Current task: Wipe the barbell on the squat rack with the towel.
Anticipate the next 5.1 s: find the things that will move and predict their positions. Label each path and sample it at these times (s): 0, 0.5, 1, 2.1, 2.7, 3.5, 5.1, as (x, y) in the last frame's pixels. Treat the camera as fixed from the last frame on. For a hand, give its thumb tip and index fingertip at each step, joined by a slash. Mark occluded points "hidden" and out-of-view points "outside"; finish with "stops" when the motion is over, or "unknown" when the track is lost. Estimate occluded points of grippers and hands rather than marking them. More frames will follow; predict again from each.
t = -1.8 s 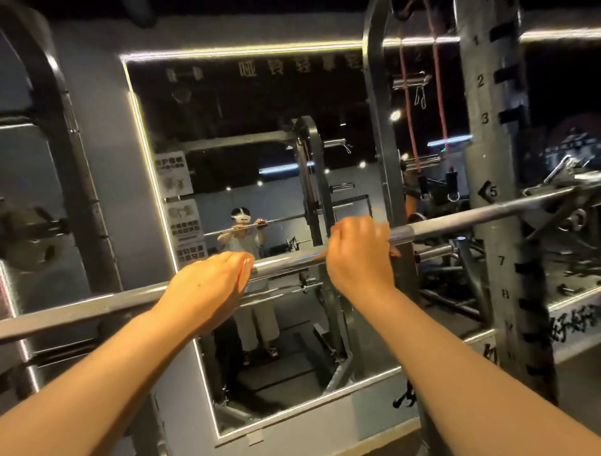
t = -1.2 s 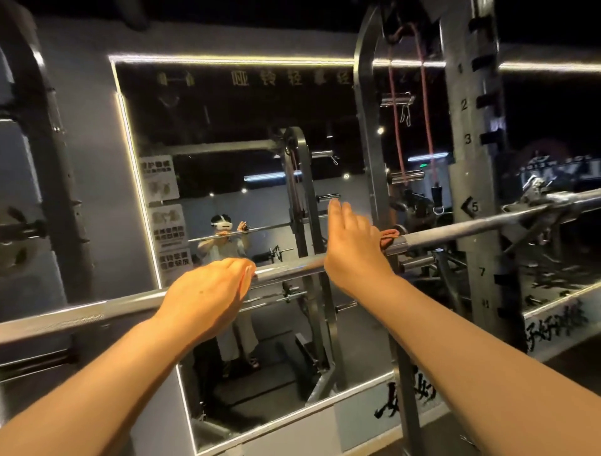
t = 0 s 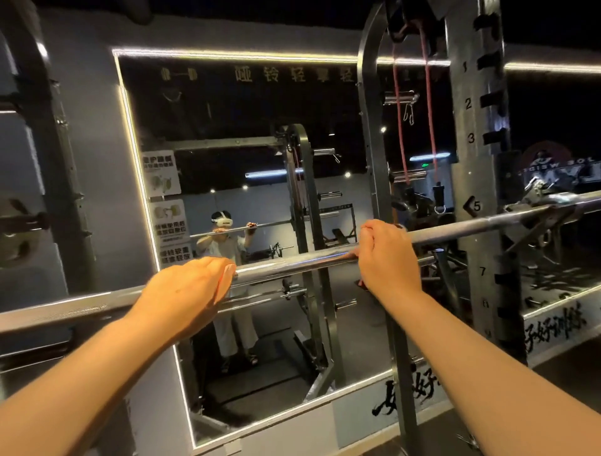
small orange-red towel: (362, 258) (330, 266) (301, 276) (192, 302) (171, 309) (104, 307) outside
left hand: (230, 273)/(233, 257) (208, 279)/(211, 261) (186, 285)/(185, 276) (104, 296)/(100, 300) (78, 296)/(88, 304) (129, 309)/(108, 283) outside
right hand: (369, 229)/(361, 236) (332, 231)/(328, 241) (298, 240)/(296, 242) (185, 274)/(184, 261) (162, 269)/(166, 259) (59, 227)/(82, 244) outside

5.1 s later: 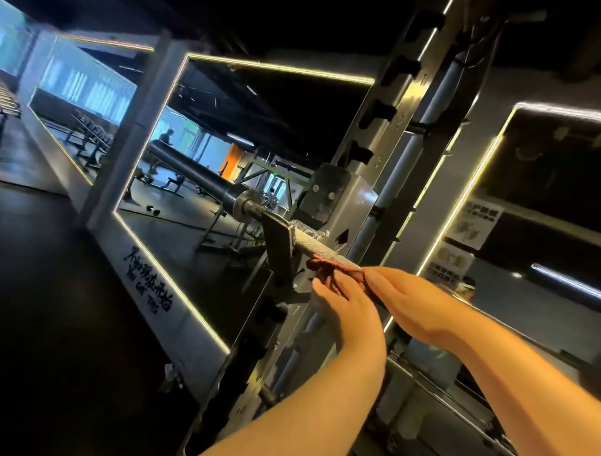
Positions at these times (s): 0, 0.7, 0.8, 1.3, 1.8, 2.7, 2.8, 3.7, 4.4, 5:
small orange-red towel: (335, 270) (326, 260) (320, 252) (325, 261) (335, 263) (336, 272) (336, 274) (327, 256) (348, 262) (314, 238)
left hand: (332, 266)/(322, 269) (321, 261)/(320, 260) (313, 251)/(309, 253) (326, 257)/(323, 259) (325, 265)/(319, 259) unknown
right hand: (361, 273)/(349, 278) (345, 264)/(335, 271) (343, 262)/(332, 265) (349, 262)/(336, 263) (352, 263)/(339, 273) (350, 266)/(336, 254) (358, 275)/(343, 262) (381, 286)/(367, 277) (381, 286)/(364, 281) (384, 288)/(369, 278)

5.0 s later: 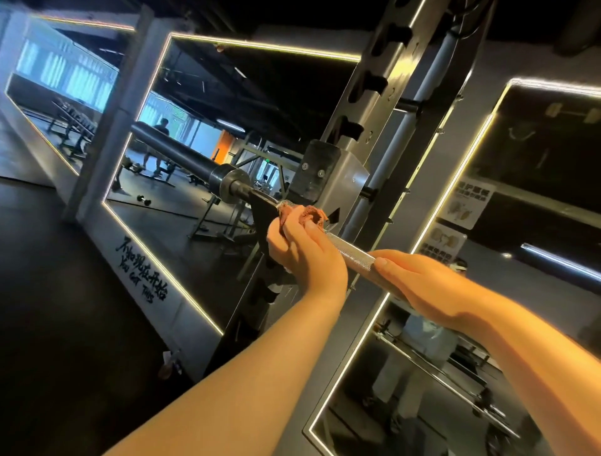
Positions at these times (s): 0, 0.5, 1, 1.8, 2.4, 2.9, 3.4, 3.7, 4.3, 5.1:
small orange-red towel: (304, 216) (330, 251) (360, 274) (332, 218) (321, 220) (303, 220) (341, 259) (379, 263) (381, 259) (348, 231)
left hand: (304, 214)/(299, 204) (320, 248)/(309, 245) (363, 270)/(330, 262) (326, 213)/(330, 210) (313, 219)/(318, 202) (308, 233)/(303, 219) (336, 258)/(326, 242) (397, 275)/(369, 244) (412, 281)/(418, 256) (350, 230)/(366, 233)
right hand: (376, 264)/(361, 256) (371, 259)/(358, 266) (375, 261)/(360, 263) (375, 261)/(361, 254) (375, 262)/(360, 253) (374, 262)/(358, 256) (407, 284)/(388, 272) (402, 276)/(383, 277) (411, 264)/(393, 276) (430, 296)/(406, 290)

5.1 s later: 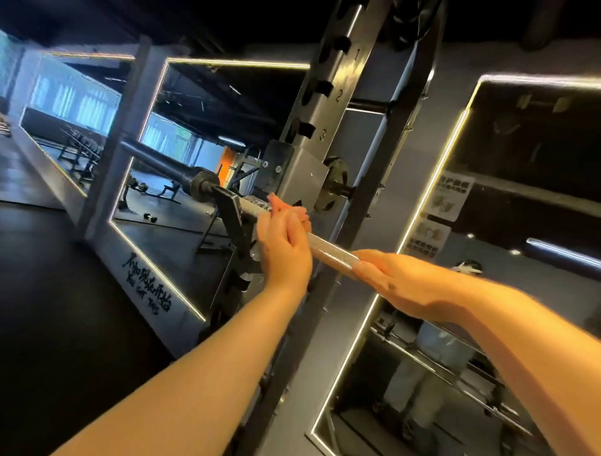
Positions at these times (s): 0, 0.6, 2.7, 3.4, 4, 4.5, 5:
small orange-red towel: (290, 212) (329, 239) (279, 230) (301, 220) (328, 232) (326, 230) (329, 241)
left hand: (291, 211)/(306, 214) (334, 252)/(345, 234) (302, 245)/(295, 216) (312, 232)/(325, 221) (342, 250)/(352, 239) (341, 239)/(349, 227) (352, 257)/(357, 236)
right hand: (354, 261)/(342, 261) (366, 259)/(357, 269) (336, 245)/(337, 267) (394, 281)/(383, 284) (408, 281)/(405, 298) (456, 305)/(451, 320) (446, 287)/(430, 297)

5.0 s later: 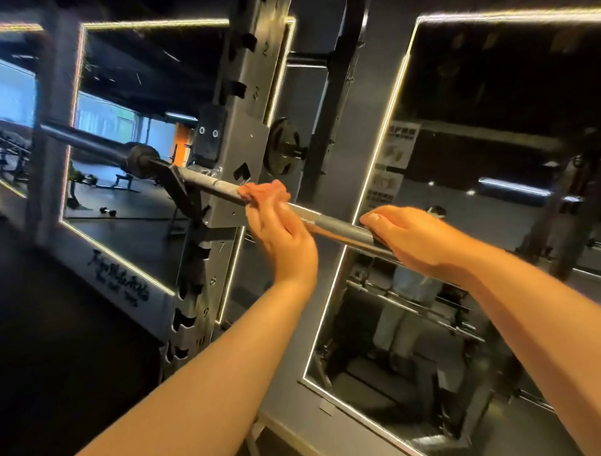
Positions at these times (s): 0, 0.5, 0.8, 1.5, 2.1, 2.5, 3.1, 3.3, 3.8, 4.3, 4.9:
small orange-red towel: (264, 194) (328, 203) (341, 213) (382, 229) (371, 224) (439, 283) outside outside outside outside outside
left hand: (287, 205)/(290, 185) (342, 218)/(353, 211) (367, 230)/(374, 214) (414, 256)/(420, 237) (398, 249)/(403, 225) (501, 282)/(425, 259) outside outside outside outside outside
right hand: (366, 216)/(359, 229) (408, 226)/(414, 249) (434, 244)/(429, 253) (432, 229)/(418, 223) (494, 254)/(497, 282) outside outside outside outside outside outside

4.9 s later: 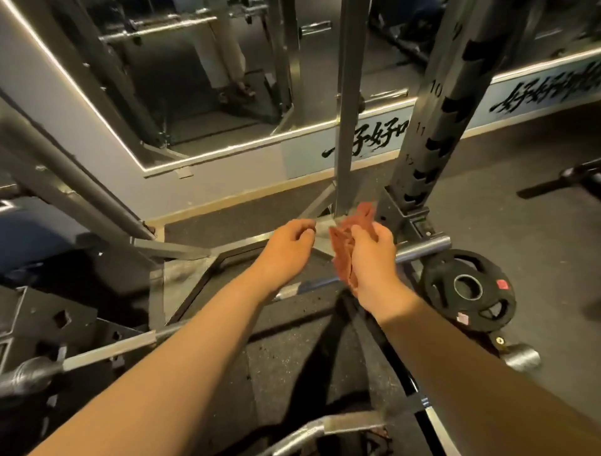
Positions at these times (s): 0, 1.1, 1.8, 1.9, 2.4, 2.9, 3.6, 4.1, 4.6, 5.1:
small orange-red towel: (351, 241) (331, 272) (357, 256) (339, 256) (321, 266) (323, 262) (294, 266) (265, 276) (244, 280) (220, 283)
left hand: (309, 228)/(321, 223) (301, 279)/(306, 275) (301, 276)/(305, 277) (302, 277)/(304, 278) (301, 273)/(301, 280) (277, 277)/(274, 292) (238, 287)/(239, 299) (220, 296)/(219, 308) (196, 298)/(199, 308) (177, 304)/(180, 313)
right hand: (355, 228)/(354, 222) (308, 284)/(331, 269) (361, 253)/(359, 253) (338, 262)/(338, 255) (330, 273)/(324, 262) (332, 272)/(325, 258) (294, 277)/(293, 264) (268, 289)/(265, 274) (241, 289)/(241, 278) (221, 299)/(218, 285)

